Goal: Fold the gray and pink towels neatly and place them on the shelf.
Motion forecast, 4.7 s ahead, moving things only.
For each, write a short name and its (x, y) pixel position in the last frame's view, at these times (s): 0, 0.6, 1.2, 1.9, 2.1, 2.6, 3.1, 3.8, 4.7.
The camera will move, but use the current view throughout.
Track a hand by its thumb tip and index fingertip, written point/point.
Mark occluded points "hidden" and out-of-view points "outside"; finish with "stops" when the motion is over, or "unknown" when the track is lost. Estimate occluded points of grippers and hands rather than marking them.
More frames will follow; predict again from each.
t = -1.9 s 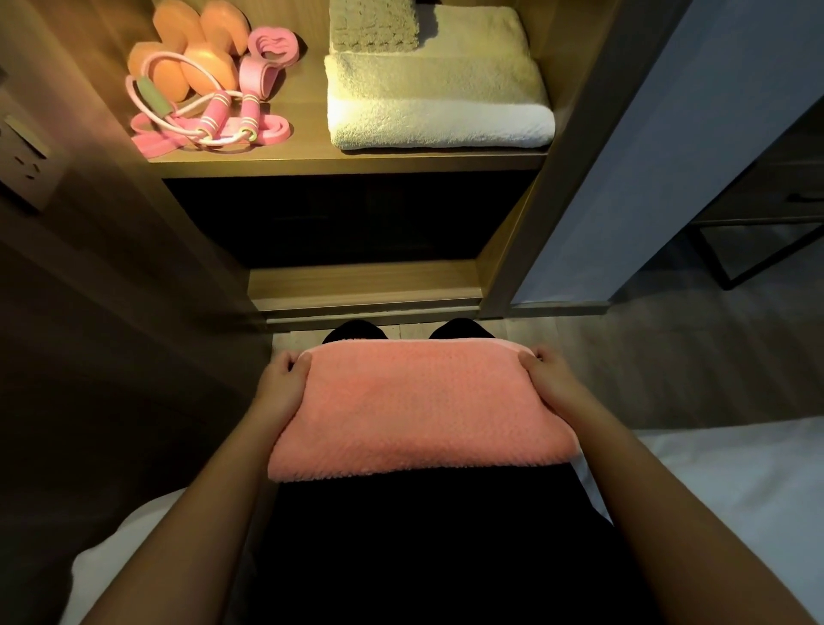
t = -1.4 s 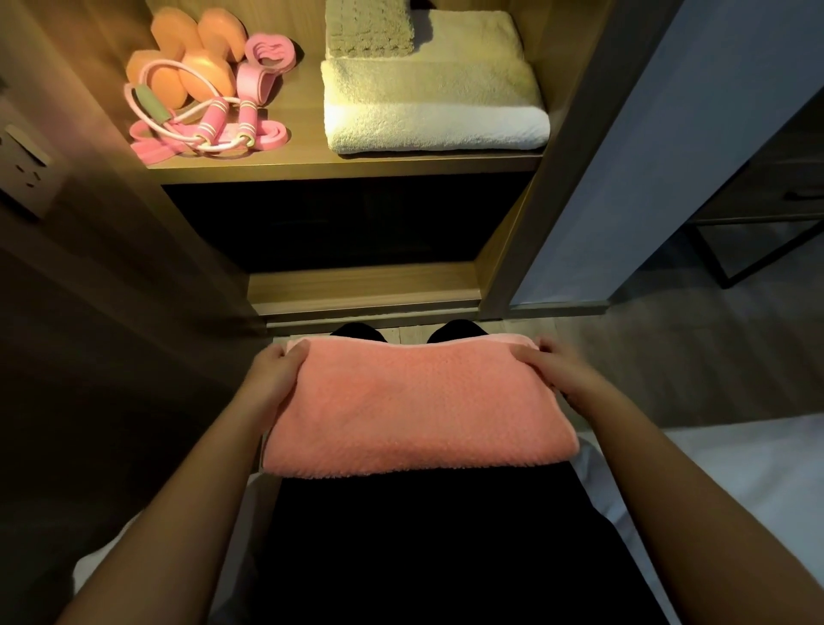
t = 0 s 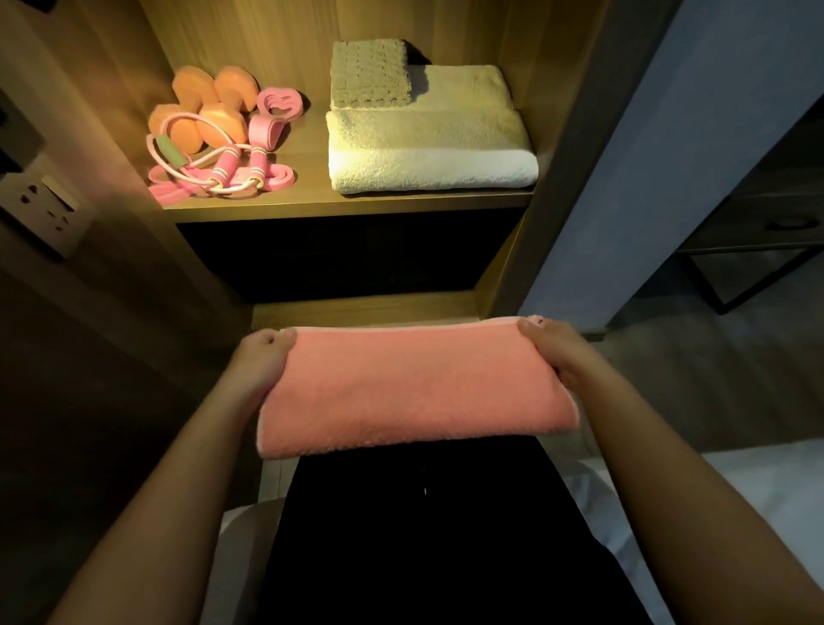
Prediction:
pink towel: (416, 384) (413, 400) (411, 395) (411, 406) (413, 401) (415, 400) (415, 418) stops
left hand: (289, 325)/(300, 339) (318, 357)/(315, 370) (291, 384)/(291, 403) (306, 355)/(303, 377) (297, 357)/(300, 370) (297, 398)/(295, 414) (298, 386)/(299, 419) (306, 376)/(299, 394) (292, 396)/(304, 428)
right hand: (521, 318)/(522, 324) (501, 350)/(501, 357) (527, 366)/(526, 385) (502, 343)/(500, 362) (521, 345)/(515, 360) (531, 378)/(531, 400) (531, 360)/(511, 395) (508, 362)/(506, 386) (530, 382)/(529, 406)

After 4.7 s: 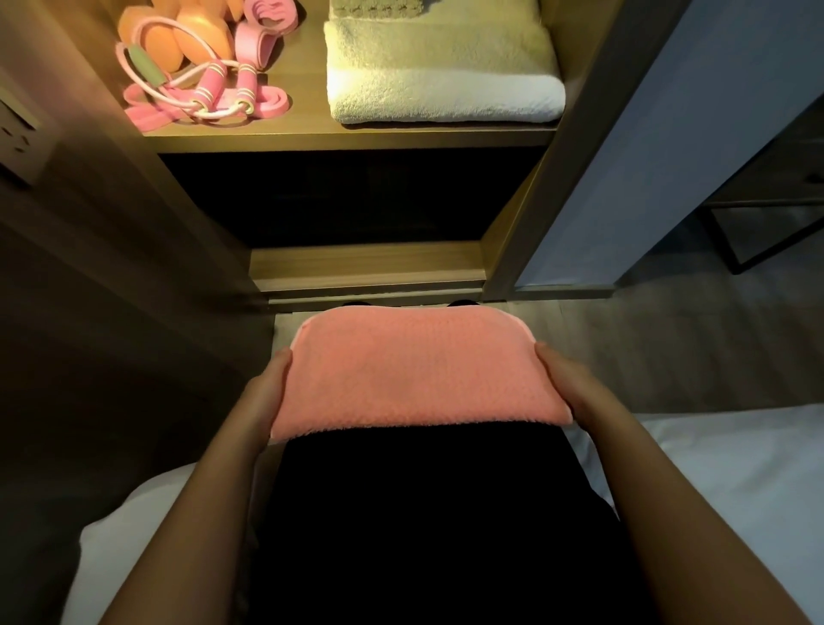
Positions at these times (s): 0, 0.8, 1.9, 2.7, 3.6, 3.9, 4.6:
pink towel: (415, 367) (425, 305) (408, 302) (364, 293) (369, 266) (373, 244) (379, 245)
left hand: (290, 344)/(304, 376) (334, 239)/(338, 251) (413, 269)/(398, 270) (343, 226)/(342, 238) (342, 179)/(331, 205) (305, 159)/(336, 198) (300, 184)/(326, 200)
right hand: (538, 336)/(535, 360) (510, 251)/(504, 254) (452, 251)/(408, 270) (432, 285)/(433, 242) (436, 271)/(429, 242) (428, 305)/(442, 232) (453, 268)/(447, 246)

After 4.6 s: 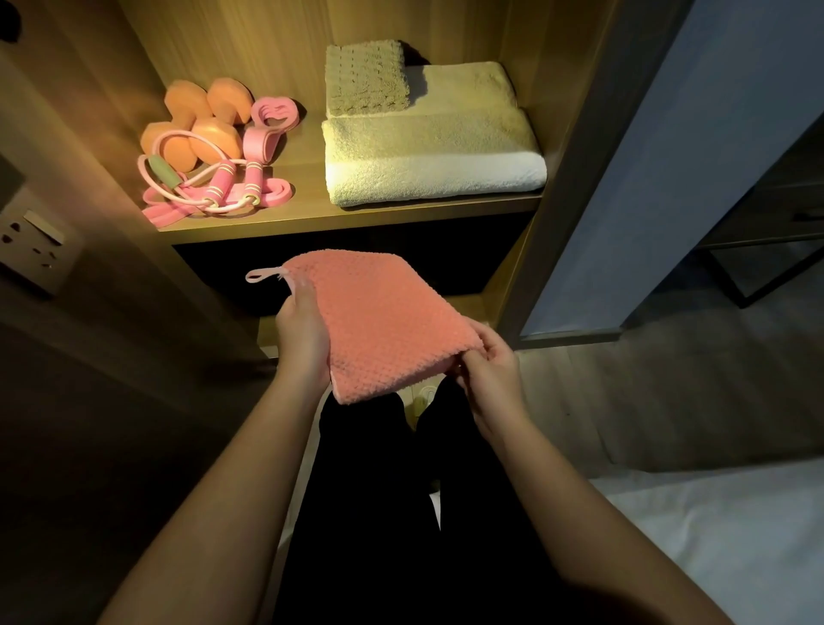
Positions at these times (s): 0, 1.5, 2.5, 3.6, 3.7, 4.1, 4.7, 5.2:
pink towel: (380, 323) (407, 358) (365, 347) (360, 384) (359, 369) (370, 393) (371, 350) (394, 325)
left hand: (302, 274)/(327, 284) (344, 286)/(350, 300) (351, 279)/(339, 270) (393, 284)/(388, 280) (394, 278)/(386, 277) (407, 299)/(392, 299) (393, 260)/(388, 252) (344, 237)/(342, 244)
right hand: (453, 341)/(446, 320) (454, 288)/(448, 282) (433, 334)/(410, 317) (396, 377)/(355, 401) (394, 357)/(355, 373) (399, 403)/(363, 418) (447, 316)/(438, 288) (452, 281)/(447, 278)

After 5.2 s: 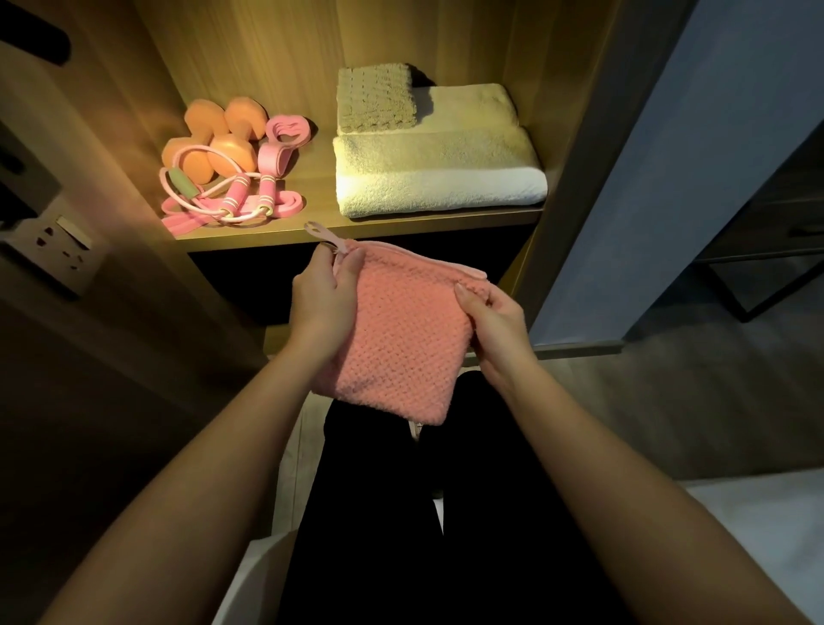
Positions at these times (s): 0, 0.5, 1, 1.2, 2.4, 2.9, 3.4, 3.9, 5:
pink towel: (400, 329) (406, 330) (425, 309) (443, 241) (497, 131) stops
left hand: (354, 244)/(352, 252) (345, 260)/(350, 289) (370, 273)/(371, 293) (393, 207)/(389, 220) (463, 130)/(446, 102) (488, 131)/(475, 108) (474, 144)/(461, 124) (369, 112)/(370, 72) (371, 102)/(373, 76)
right hand: (457, 287)/(452, 285) (461, 291)/(452, 309) (463, 294)/(472, 297) (484, 229)/(488, 238) (531, 159)/(530, 156) (505, 142)/(514, 130) (489, 148)/(500, 128) (413, 123)/(401, 76) (410, 105)/(388, 76)

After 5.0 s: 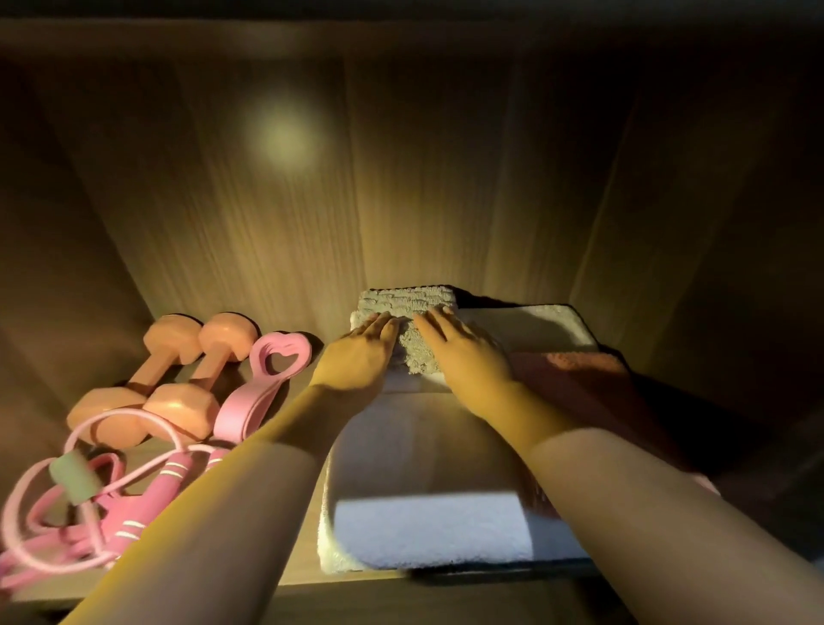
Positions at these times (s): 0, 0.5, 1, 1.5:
gray textured towel: (407, 330) (424, 402) (419, 431) (424, 437)
left hand: (396, 343)/(401, 307) (384, 419)/(396, 357) (405, 503)/(400, 451) (426, 437)/(404, 388)
right hand: (453, 348)/(423, 308) (491, 415)/(446, 364) (467, 475)/(454, 427) (443, 434)/(441, 388)

